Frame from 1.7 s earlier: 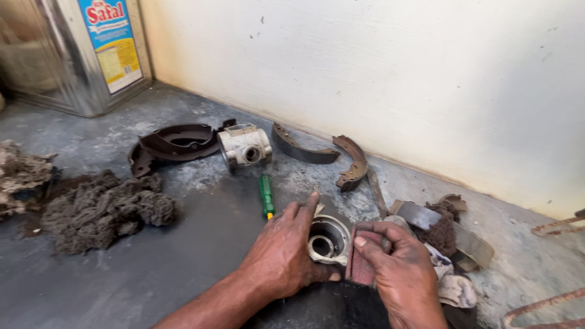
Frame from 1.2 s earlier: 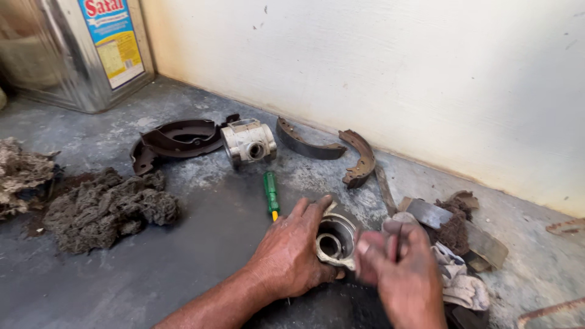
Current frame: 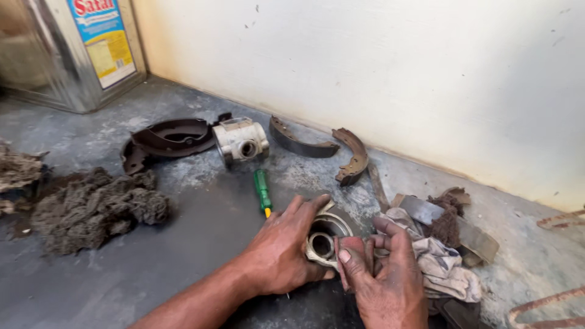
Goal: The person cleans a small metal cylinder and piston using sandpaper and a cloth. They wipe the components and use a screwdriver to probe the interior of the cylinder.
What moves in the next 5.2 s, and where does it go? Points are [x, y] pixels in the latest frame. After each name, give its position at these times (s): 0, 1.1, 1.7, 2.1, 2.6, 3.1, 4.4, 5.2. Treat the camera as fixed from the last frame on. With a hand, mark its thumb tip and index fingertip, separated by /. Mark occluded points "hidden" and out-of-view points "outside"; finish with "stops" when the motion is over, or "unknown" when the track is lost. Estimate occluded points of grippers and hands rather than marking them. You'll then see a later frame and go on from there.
folded reddish sandpaper: [353, 256] [353, 256] [373, 254] [393, 259] [365, 262] [370, 257] [367, 259] [356, 262]
left hand: [329, 279]/[320, 194] [333, 279]/[322, 191] [329, 274]/[313, 186] [325, 288]/[335, 205] [335, 286]/[326, 216] [329, 279]/[321, 220] [331, 273]/[318, 215] [335, 271]/[320, 212]
right hand: [348, 246]/[385, 224] [352, 241]/[393, 222] [371, 252]/[398, 235] [394, 251]/[391, 243] [352, 250]/[360, 255] [352, 253]/[363, 268] [356, 248]/[363, 258] [351, 254]/[360, 263]

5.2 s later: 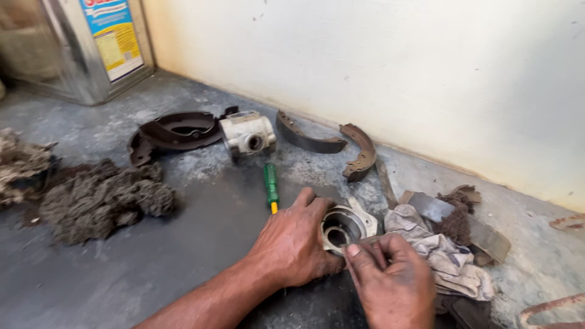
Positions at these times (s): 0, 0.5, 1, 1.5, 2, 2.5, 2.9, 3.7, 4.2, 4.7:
folded reddish sandpaper: [365, 256] [389, 246] [380, 242] [380, 242] [358, 261] [377, 252] [364, 258] [378, 243] [357, 252] [366, 250]
left hand: [344, 264]/[329, 204] [331, 268]/[319, 217] [328, 290]/[339, 192] [338, 273]/[330, 190] [335, 265]/[336, 192] [331, 261]/[331, 189] [340, 258]/[332, 187] [330, 270]/[326, 188] [342, 253]/[330, 188] [340, 255]/[327, 195]
right hand: [360, 247]/[369, 257] [378, 234]/[380, 235] [371, 231]/[371, 233] [371, 233]/[373, 231] [347, 243]/[359, 256] [351, 241]/[357, 248] [358, 238]/[364, 247] [368, 234]/[370, 235] [342, 240]/[349, 249] [348, 239]/[353, 248]

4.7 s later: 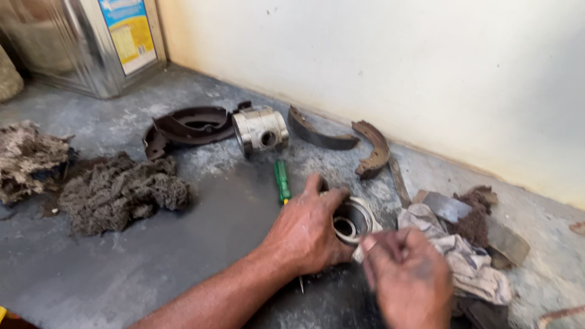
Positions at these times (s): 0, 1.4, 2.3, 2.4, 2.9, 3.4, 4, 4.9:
folded reddish sandpaper: [379, 250] [378, 255] [384, 242] [411, 240] [396, 244] [397, 237] [386, 247] [388, 239]
left hand: [354, 255]/[340, 194] [360, 253]/[342, 193] [348, 253]/[339, 191] [351, 261]/[337, 193] [346, 262]/[332, 200] [353, 269]/[342, 197] [355, 261]/[350, 194] [349, 254]/[337, 200]
right hand: [361, 240]/[366, 248] [361, 233]/[371, 245] [375, 232]/[385, 239] [400, 228]/[402, 232] [391, 239]/[389, 233] [388, 232]/[395, 232] [379, 239]/[382, 238] [375, 236]/[384, 239]

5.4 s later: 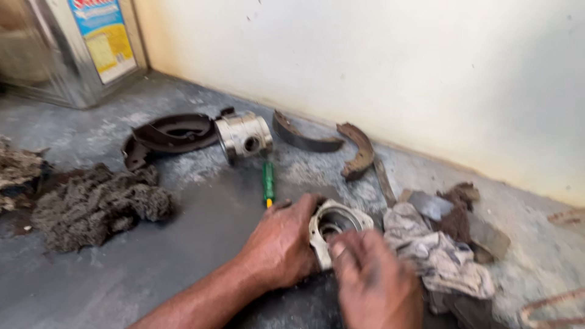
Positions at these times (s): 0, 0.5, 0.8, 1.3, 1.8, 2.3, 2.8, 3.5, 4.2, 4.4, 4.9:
silver flanged metal cylinder housing: [336, 228] [336, 236] [341, 233] [333, 229] [340, 230] [341, 228] [344, 233] [344, 234] [340, 245] stops
folded reddish sandpaper: [350, 251] [407, 250] [404, 248] [390, 267] [368, 268] [384, 249] [378, 251] [383, 240] [378, 230] [373, 237] [379, 232]
left hand: [338, 246]/[321, 205] [330, 273]/[326, 202] [343, 288]/[320, 185] [321, 247]/[312, 173] [343, 256]/[313, 179] [352, 273]/[325, 191] [341, 288]/[335, 205] [338, 270]/[342, 204] [334, 278]/[348, 213] [337, 277]/[350, 211] [339, 279]/[350, 213]
right hand: [345, 244]/[349, 243] [398, 238]/[397, 243] [401, 241]/[401, 233] [384, 255]/[383, 250] [364, 257]/[359, 259] [376, 238]/[376, 245] [364, 239]/[369, 249] [364, 231]/[371, 242] [363, 223]/[379, 235] [352, 233]/[368, 243] [363, 224]/[369, 231]

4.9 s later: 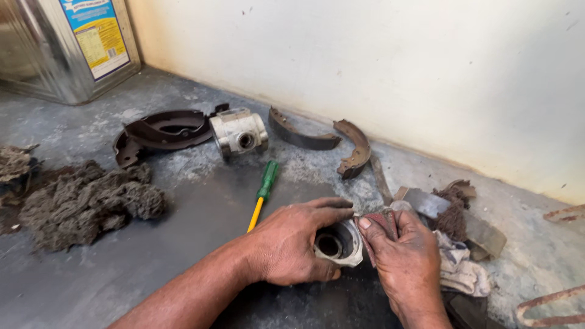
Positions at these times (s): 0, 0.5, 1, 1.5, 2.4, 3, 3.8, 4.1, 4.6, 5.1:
silver flanged metal cylinder housing: [335, 242] [336, 243] [333, 232] [332, 225] [331, 223] [347, 228] [336, 222] [336, 220] [334, 229] [336, 228]
folded reddish sandpaper: [378, 228] [377, 237] [372, 231] [371, 228] [370, 225] [394, 234] [360, 231] [360, 237] [425, 213] [363, 225]
left hand: [336, 276]/[348, 210] [331, 275]/[347, 207] [334, 265]/[344, 200] [335, 261]/[330, 193] [342, 257]/[326, 191] [353, 266]/[347, 188] [341, 259]/[329, 186] [341, 258]/[331, 188] [328, 269]/[338, 204] [366, 273]/[327, 191]
right hand: [361, 221]/[367, 227] [359, 226]/[372, 243] [359, 225]/[365, 233] [358, 219]/[366, 230] [370, 222]/[376, 216] [394, 229]/[398, 222] [355, 230]/[347, 222] [358, 233]/[349, 230] [417, 210]/[424, 196] [353, 225]/[353, 206]

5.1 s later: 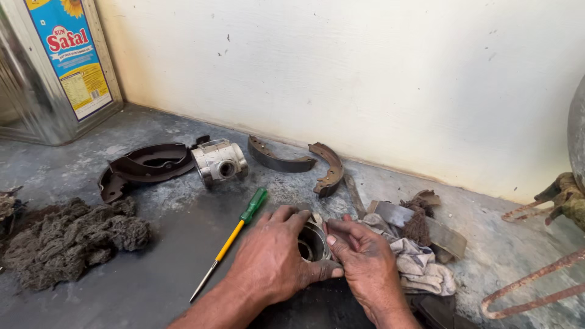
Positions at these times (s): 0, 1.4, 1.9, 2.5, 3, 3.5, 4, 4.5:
silver flanged metal cylinder housing: [310, 242] [305, 251] [300, 251] [291, 257] [303, 257] [306, 259] [304, 257] [303, 264]
folded reddish sandpaper: [336, 238] [339, 229] [361, 233] [359, 260] [336, 262] [334, 252] [339, 248] [327, 241]
left hand: [337, 280]/[301, 209] [306, 290]/[313, 228] [302, 305]/[305, 202] [298, 295]/[280, 202] [313, 313]/[300, 222] [308, 307]/[304, 219] [307, 307]/[305, 218] [302, 311]/[302, 224]
right hand: [327, 239]/[327, 221] [326, 226]/[344, 208] [352, 229]/[351, 222] [354, 254]/[347, 254] [323, 264]/[322, 260] [317, 254]/[321, 253] [324, 253]/[325, 253] [314, 242]/[317, 239]

